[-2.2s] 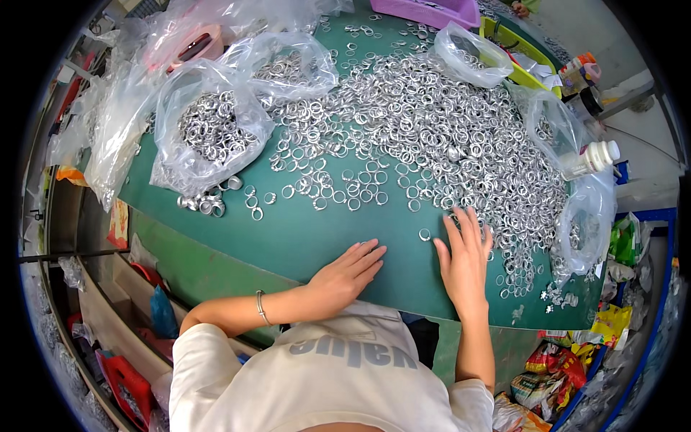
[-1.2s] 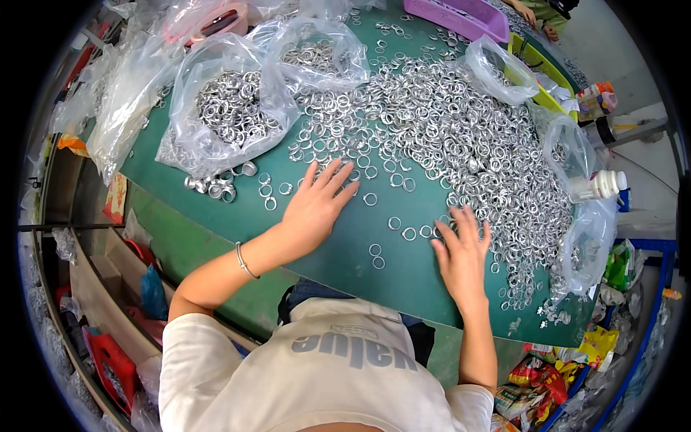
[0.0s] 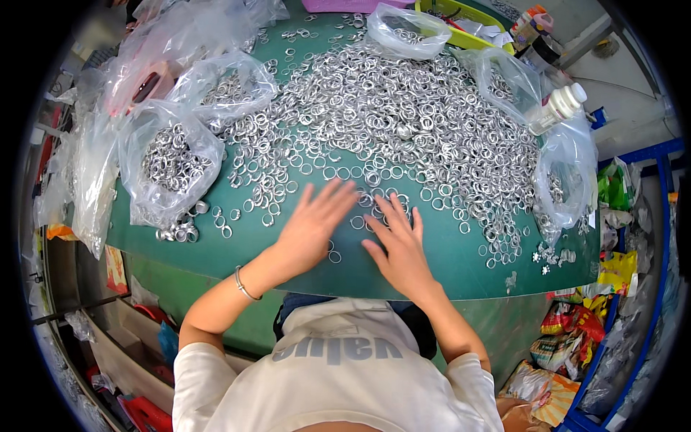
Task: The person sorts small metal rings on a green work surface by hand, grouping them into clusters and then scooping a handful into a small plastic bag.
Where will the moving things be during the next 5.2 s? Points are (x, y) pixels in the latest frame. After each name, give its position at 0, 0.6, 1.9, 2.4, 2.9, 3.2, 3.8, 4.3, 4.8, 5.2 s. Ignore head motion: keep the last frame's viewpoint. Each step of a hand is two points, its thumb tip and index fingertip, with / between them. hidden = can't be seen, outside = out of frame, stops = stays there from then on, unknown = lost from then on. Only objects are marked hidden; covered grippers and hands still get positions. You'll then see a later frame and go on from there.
decorated silver ring: hidden hidden (398, 234) (382, 233) stops
silver ring: hidden hidden (386, 231) (361, 257) (365, 253) (365, 253) (350, 272) (347, 269) hidden hidden
left hand: (321, 230)/(355, 195) (369, 228)/(386, 202) (327, 250)/(333, 232) (336, 274)/(341, 246) (342, 272)/(343, 255) (330, 223)/(328, 202) (350, 281)/(360, 258) (343, 278)/(349, 262) (352, 283)/(362, 258) (346, 274)/(355, 262)
right hand: (366, 243)/(370, 213) (393, 222)/(408, 190) (388, 267)/(401, 240) (366, 284)/(366, 258) (378, 262)/(379, 255) (412, 209)/(415, 195) (407, 251)/(423, 221) (425, 241)/(427, 219) (377, 278)/(377, 259) (419, 224)/(423, 218)

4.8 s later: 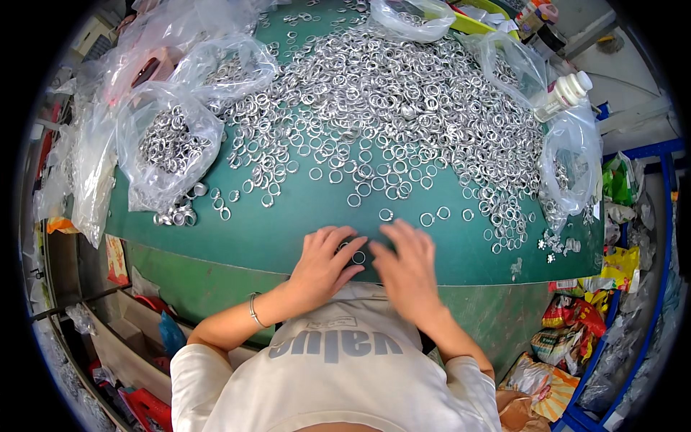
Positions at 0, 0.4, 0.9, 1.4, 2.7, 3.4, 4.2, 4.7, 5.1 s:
left hand: (354, 266)/(364, 240) (347, 257)/(357, 245) (402, 199)/(401, 194) (358, 262)/(362, 255) (357, 262)/(375, 243) (468, 214)/(471, 210) (407, 288)/(416, 280) (342, 295)/(350, 290) (350, 273)/(350, 230)
right hand: (380, 261)/(379, 241) (423, 206)/(426, 200) (480, 216)/(484, 209) (430, 251)/(443, 229) (439, 262)/(463, 241) (498, 258)/(511, 245) (425, 278)/(447, 248) (365, 289)/(380, 250) (359, 272)/(366, 234)

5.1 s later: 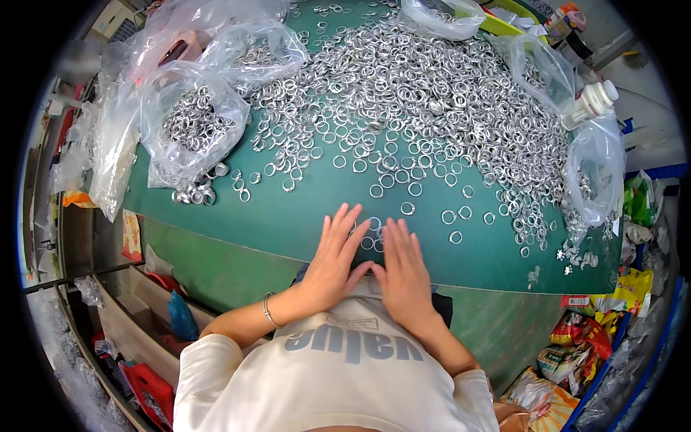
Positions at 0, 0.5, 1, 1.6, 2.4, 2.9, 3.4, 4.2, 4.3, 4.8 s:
left hand: (366, 265)/(370, 221) (391, 255)/(413, 236) (423, 233)/(449, 211) (416, 229)/(445, 213) (430, 188)/(444, 163) (414, 186)/(434, 167) (413, 186)/(432, 169) (446, 190)/(463, 182) (451, 195)/(467, 189) (443, 212)/(454, 206)
right hand: (375, 265)/(386, 227) (506, 242)/(534, 234) (453, 232)/(471, 205) (480, 234)/(487, 217) (451, 197)/(460, 175) (459, 219)/(463, 200) (465, 205)/(471, 193) (482, 217)/(487, 215) (490, 219)/(496, 216) (488, 223)/(492, 217)

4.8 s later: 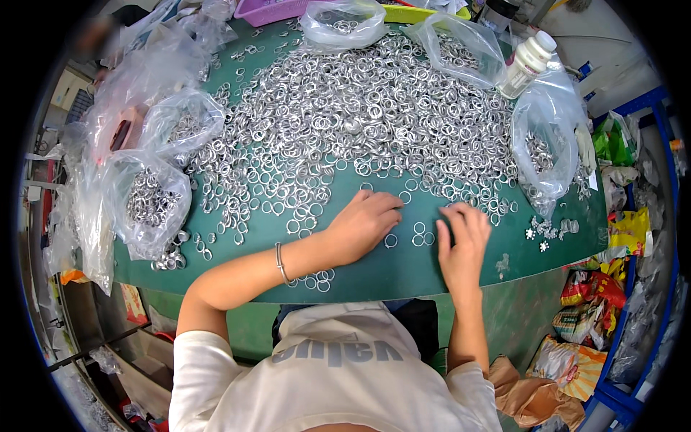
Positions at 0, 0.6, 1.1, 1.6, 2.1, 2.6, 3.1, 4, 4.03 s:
left hand: (389, 226)/(400, 217) (362, 227)/(374, 212) (405, 244)/(423, 216) (405, 287)/(425, 263) (383, 281)/(405, 264) (399, 281)/(417, 258) (390, 257)/(404, 240) (401, 268)/(426, 252) (397, 271)/(424, 255)
right hand: (440, 225)/(442, 217) (419, 244)/(424, 223) (443, 228)/(448, 212) (442, 211)/(450, 196) (425, 217)/(435, 198) (416, 212)/(424, 192) (426, 230)/(434, 220) (462, 214)/(467, 209) (464, 217)/(470, 211)

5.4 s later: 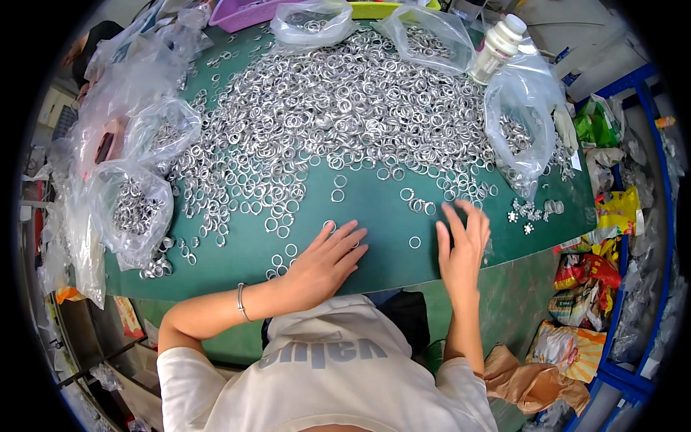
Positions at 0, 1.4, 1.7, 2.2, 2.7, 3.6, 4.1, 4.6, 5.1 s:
silver ring: hidden hidden hidden hidden hidden (449, 217) (438, 230) (406, 246) (406, 246)
silver ring: hidden hidden hidden hidden hidden hidden (448, 217) (413, 232) (416, 229)
left hand: (351, 272)/(362, 248) (384, 269)/(403, 253) (386, 261)/(410, 238) (391, 281)/(416, 256) (349, 272)/(366, 252) (352, 272)/(359, 235) (354, 275)/(358, 240) (361, 279)/(370, 244) (373, 283)/(382, 249)
right hand: (435, 229)/(443, 213) (444, 229)/(456, 214) (428, 242)/(441, 218) (460, 227)/(472, 209) (449, 219)/(457, 201) (464, 203)/(467, 193) (443, 234)/(448, 229) (430, 218)/(436, 213) (442, 193)/(448, 190)

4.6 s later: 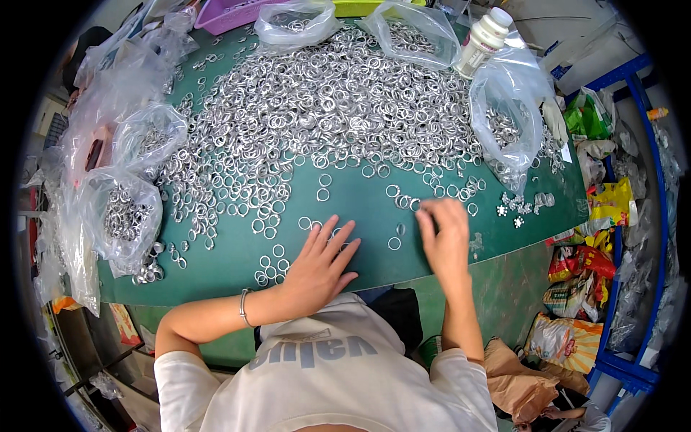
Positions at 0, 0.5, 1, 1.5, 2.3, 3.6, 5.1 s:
handful of silver rings: (325, 243) (325, 243) (325, 243) (325, 243) (325, 243) (315, 306) (307, 310)
left hand: (351, 278)/(357, 242) (363, 281)/(370, 247) (356, 277)/(364, 239) (314, 302)/(324, 283) (318, 271)/(359, 286) (308, 268)/(341, 277) (313, 275)/(339, 285)
right hand: (418, 214)/(424, 209) (429, 189)/(435, 186) (419, 230)/(424, 224) (377, 251)/(379, 230) (340, 309)/(336, 279) (331, 300)/(318, 263) (284, 291)/(266, 266)

